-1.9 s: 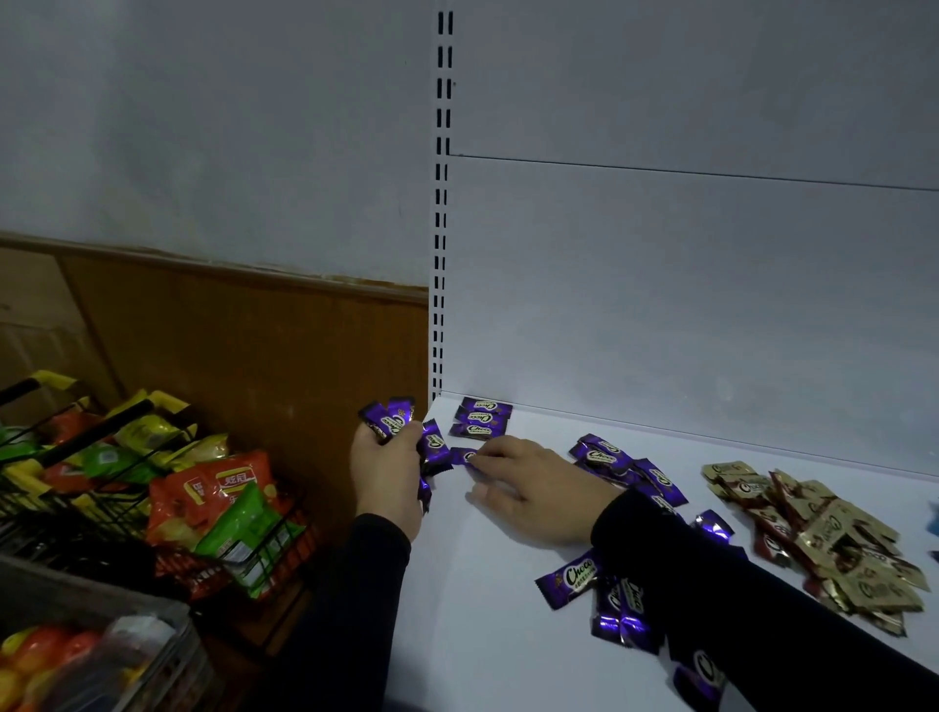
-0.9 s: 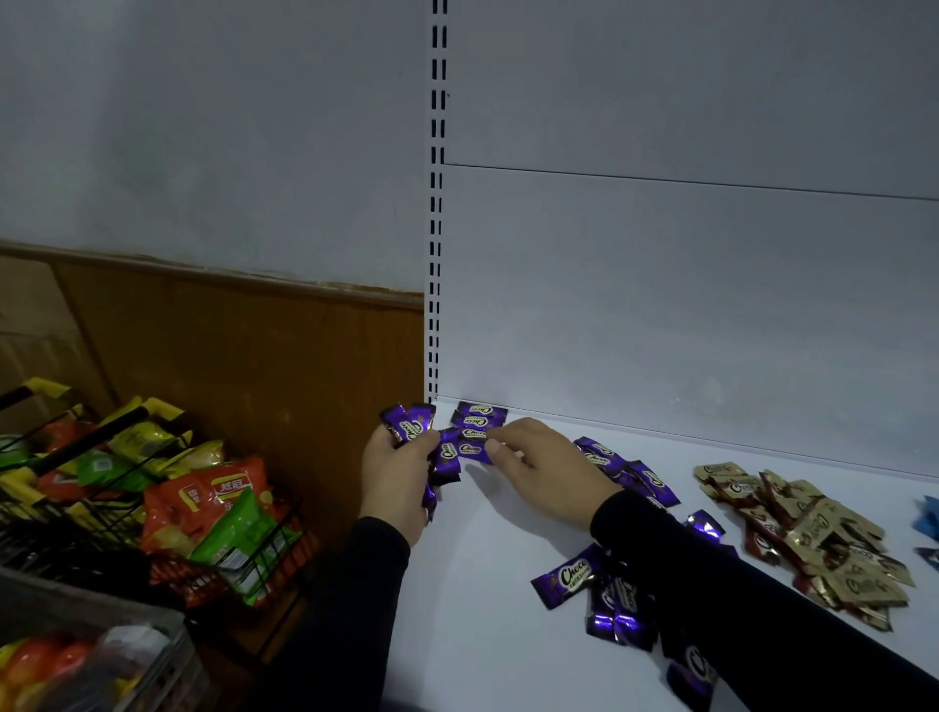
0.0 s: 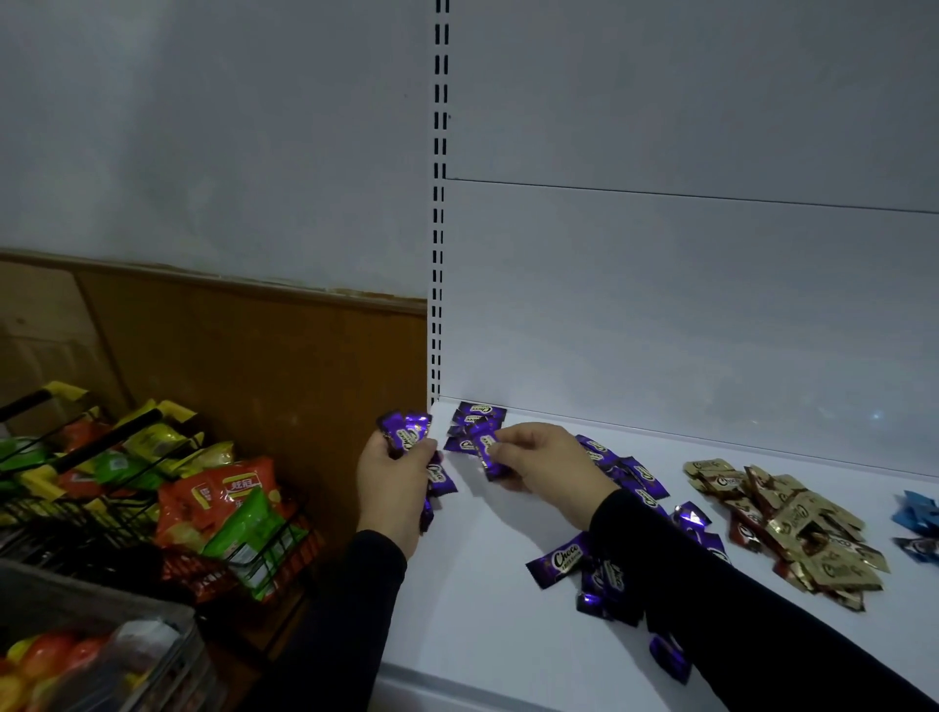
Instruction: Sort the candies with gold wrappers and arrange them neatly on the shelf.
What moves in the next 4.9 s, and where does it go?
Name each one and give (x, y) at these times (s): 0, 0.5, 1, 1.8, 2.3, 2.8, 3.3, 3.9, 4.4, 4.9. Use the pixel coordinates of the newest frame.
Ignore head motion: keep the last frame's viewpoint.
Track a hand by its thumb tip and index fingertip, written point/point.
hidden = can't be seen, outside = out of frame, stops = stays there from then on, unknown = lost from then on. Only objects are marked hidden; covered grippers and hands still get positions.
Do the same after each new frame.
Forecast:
bunch of purple Choco candies: (414, 445) (390, 449) (391, 448) (410, 449) (398, 450) (387, 455) (386, 458) (390, 457) (417, 477) (377, 485)
purple Choco candy: (487, 449) (467, 472) (456, 463) (462, 458) stops
left hand: (431, 436)/(421, 427) (410, 433)/(394, 427) (409, 431)/(393, 426) (436, 441)/(425, 433) (422, 448)/(422, 441) (414, 452)/(403, 440) (413, 453)/(400, 442) (409, 454)/(409, 443) (444, 470)/(451, 466) (395, 449)/(400, 456)
right hand: (487, 450)/(486, 444) (486, 449)/(483, 452) (447, 495)/(471, 495) (465, 455)/(459, 467) (454, 483)/(466, 468) (462, 488)/(455, 490) (441, 506)/(466, 507) (460, 482)/(463, 475) (460, 467)/(461, 462) (453, 502)/(448, 501)

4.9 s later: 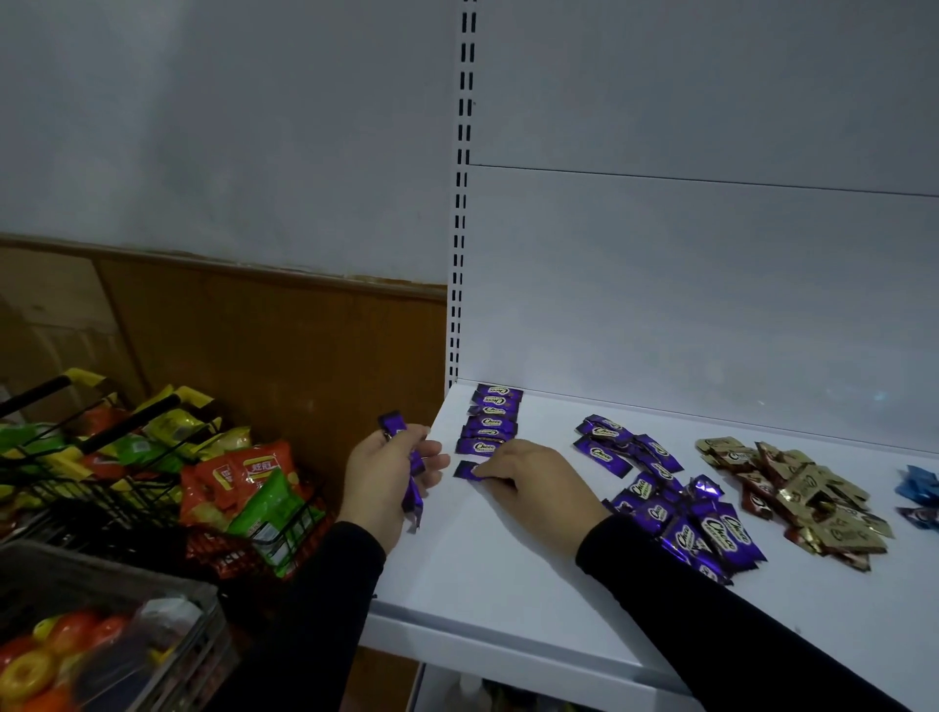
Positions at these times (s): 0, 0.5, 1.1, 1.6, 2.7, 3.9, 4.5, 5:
bunch of purple Choco candies: (406, 458) (407, 459) (410, 460) (441, 504) (405, 499) (437, 487) hidden hidden
purple Choco candy: hidden hidden hidden (466, 459) (468, 483) hidden (472, 480) (472, 480)
left hand: (424, 424)/(427, 431) (425, 425)/(427, 432) (427, 427)/(430, 431) (483, 461)/(491, 436) (421, 438)/(423, 448) (446, 432)/(450, 438) (393, 429)/(396, 423) (400, 433)/(404, 427)
right hand: (480, 473)/(474, 474) (470, 495)/(482, 488) (472, 490)/(478, 474) (480, 446)/(473, 456) (467, 511)/(467, 495) (452, 510)/(457, 483) (474, 507)/(462, 500) (466, 528)/(468, 514)

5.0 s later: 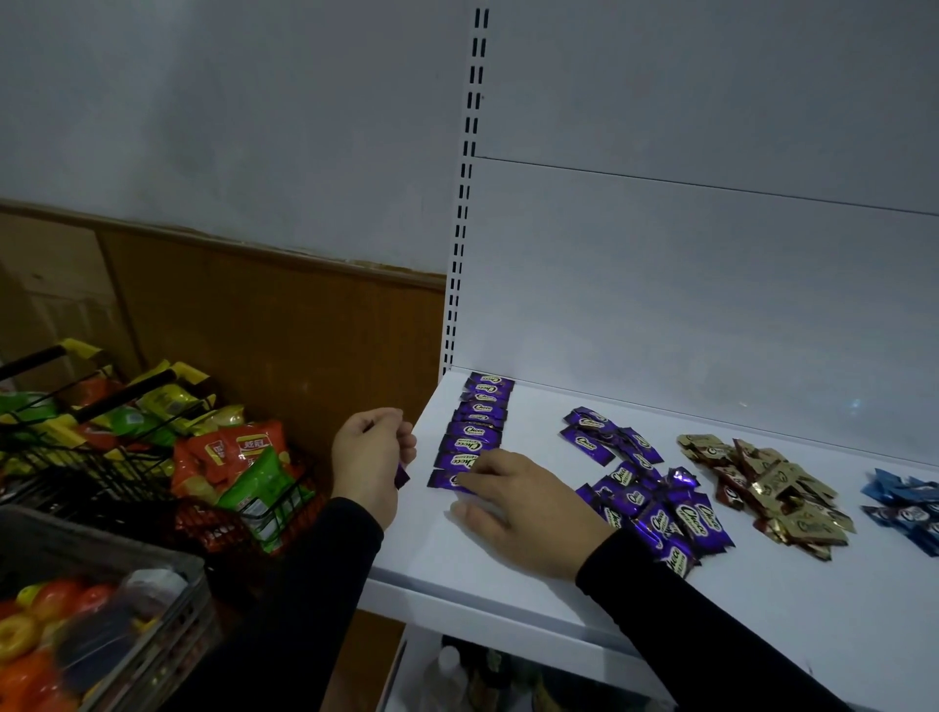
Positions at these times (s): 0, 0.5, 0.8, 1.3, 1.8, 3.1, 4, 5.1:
purple Choco candy: (401, 476) (400, 478) (399, 478) (401, 477) (431, 464) (462, 494) (453, 486) hidden
left hand: (394, 411)/(398, 406) (393, 413)/(397, 409) (393, 414)/(397, 409) (393, 414)/(397, 409) (417, 382)/(434, 409) (444, 526)/(420, 463) (446, 525)/(421, 456) (605, 450)/(594, 433)
right hand: (452, 501)/(455, 490) (451, 500)/(457, 486) (463, 490)/(467, 468) (459, 493)/(462, 471) (433, 471)/(434, 458) (467, 502)/(468, 481) (472, 506)/(468, 480) (622, 431)/(619, 417)

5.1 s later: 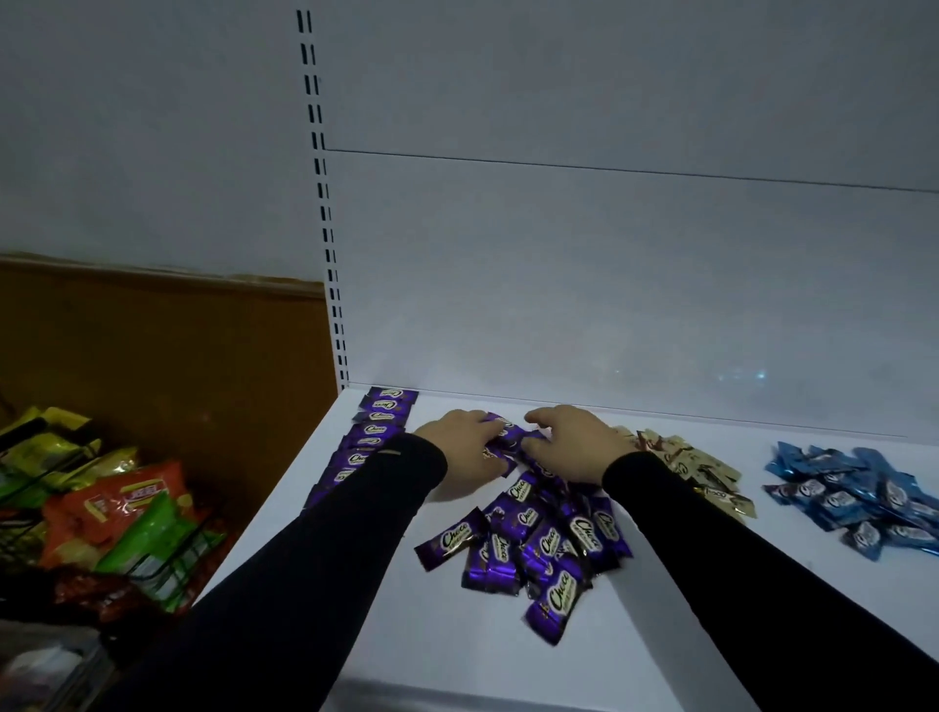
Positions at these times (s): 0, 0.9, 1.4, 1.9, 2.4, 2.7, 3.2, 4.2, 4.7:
handful of purple Choco candies: (503, 440) (516, 451) (521, 453) (517, 441) (467, 402) (423, 400) (324, 396) (331, 399) (339, 401)
purple Choco candy: hidden hidden (570, 439) (577, 419) (503, 405) (468, 402) (433, 416) (431, 399) (432, 397)
left hand: (507, 461)/(499, 441) (523, 471)/(514, 436) (517, 474)/(512, 452) (522, 453)/(516, 445) (494, 392)/(495, 398) (445, 400)/(441, 392) (337, 388)/(332, 387) (345, 389)/(337, 386) (353, 392)/(345, 388)
right hand: (523, 438)/(524, 420) (530, 474)/(540, 442) (548, 434)/(561, 428) (571, 401)/(576, 394) (493, 389)/(495, 387) (460, 379)/(469, 376) (447, 407)/(448, 422) (435, 426)/(440, 395) (430, 416)/(438, 392)

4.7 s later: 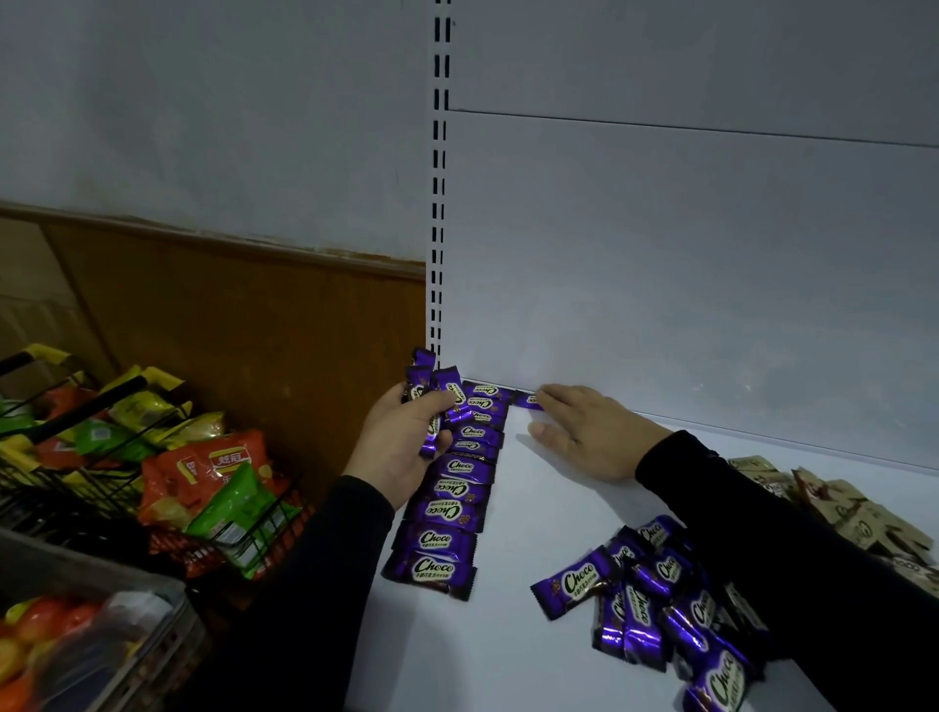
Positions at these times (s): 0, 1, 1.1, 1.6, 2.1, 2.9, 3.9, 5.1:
handful of purple Choco candies: (436, 398) (457, 411) (455, 410) (456, 411) (454, 410) (486, 422) (449, 406) (497, 437)
purple Choco candy: hidden (549, 423) (542, 426) (539, 422) (531, 414) hidden (539, 415) (539, 415)
purple Choco candy: hidden hidden hidden hidden hidden (517, 422) (538, 440) hidden
left hand: (455, 392)/(445, 385) (474, 395)/(477, 397) (471, 393)/(475, 396) (471, 392)/(474, 396) (472, 394)/(474, 396) (510, 419)/(519, 411) (467, 398)/(473, 393) (507, 440)/(529, 428)
right hand: (534, 424)/(538, 394) (551, 414)/(563, 428) (546, 420)/(556, 435) (535, 448)/(544, 436) (524, 438)/(535, 429) (521, 417)/(522, 428) (540, 455)/(543, 458) (543, 391)/(522, 413)

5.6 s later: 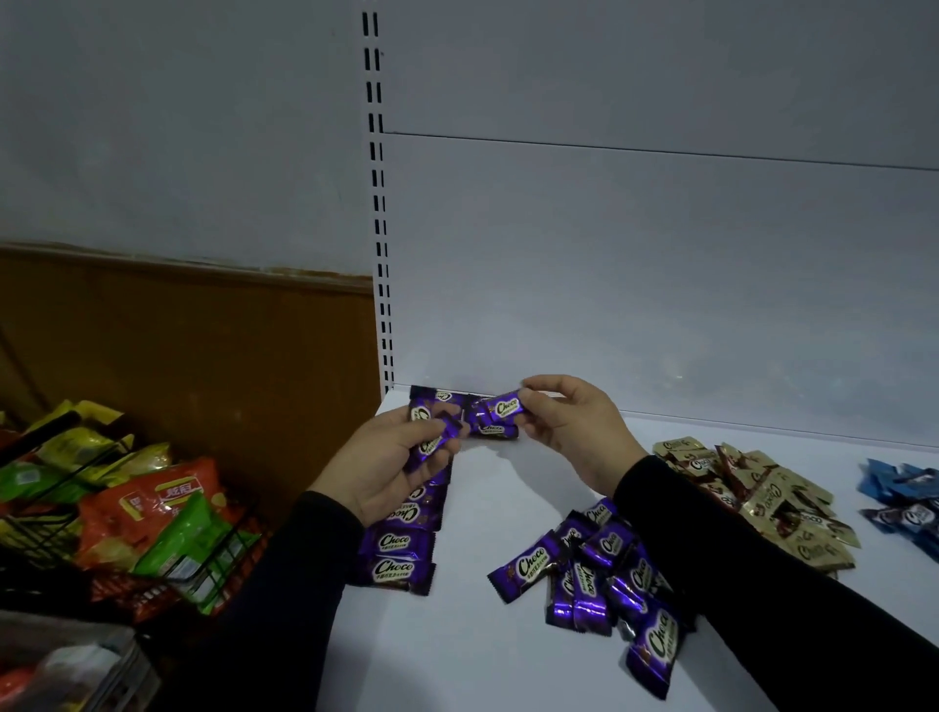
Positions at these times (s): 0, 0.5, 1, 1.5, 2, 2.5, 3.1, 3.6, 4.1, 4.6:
handful of purple Choco candies: (431, 432) (419, 417) (414, 417) (411, 416) (434, 424) (433, 422) (407, 411) (411, 409) (409, 410) (452, 422)
purple Choco candy: (500, 407) (494, 449) (492, 448) (485, 446) hidden hidden (486, 447) stops
purple Choco candy: hidden hidden hidden hidden (465, 431) (473, 438) (486, 469) stops
left hand: (445, 426)/(458, 413) (438, 425)/(442, 402) (430, 420)/(430, 398) (428, 418)/(426, 395) (467, 443)/(473, 412) (469, 438)/(471, 416) (429, 414)/(431, 405) (424, 413)/(431, 406) (423, 411)/(432, 405) (467, 430)/(464, 430)
right hand: (520, 395)/(520, 391) (508, 437)/(510, 441) (506, 460)/(493, 454) (492, 461)/(484, 458) (484, 425)/(473, 431) (482, 429)/(483, 425) (493, 460)/(495, 458) (490, 488)/(492, 484) (488, 488)/(487, 474) (496, 439)/(491, 429)

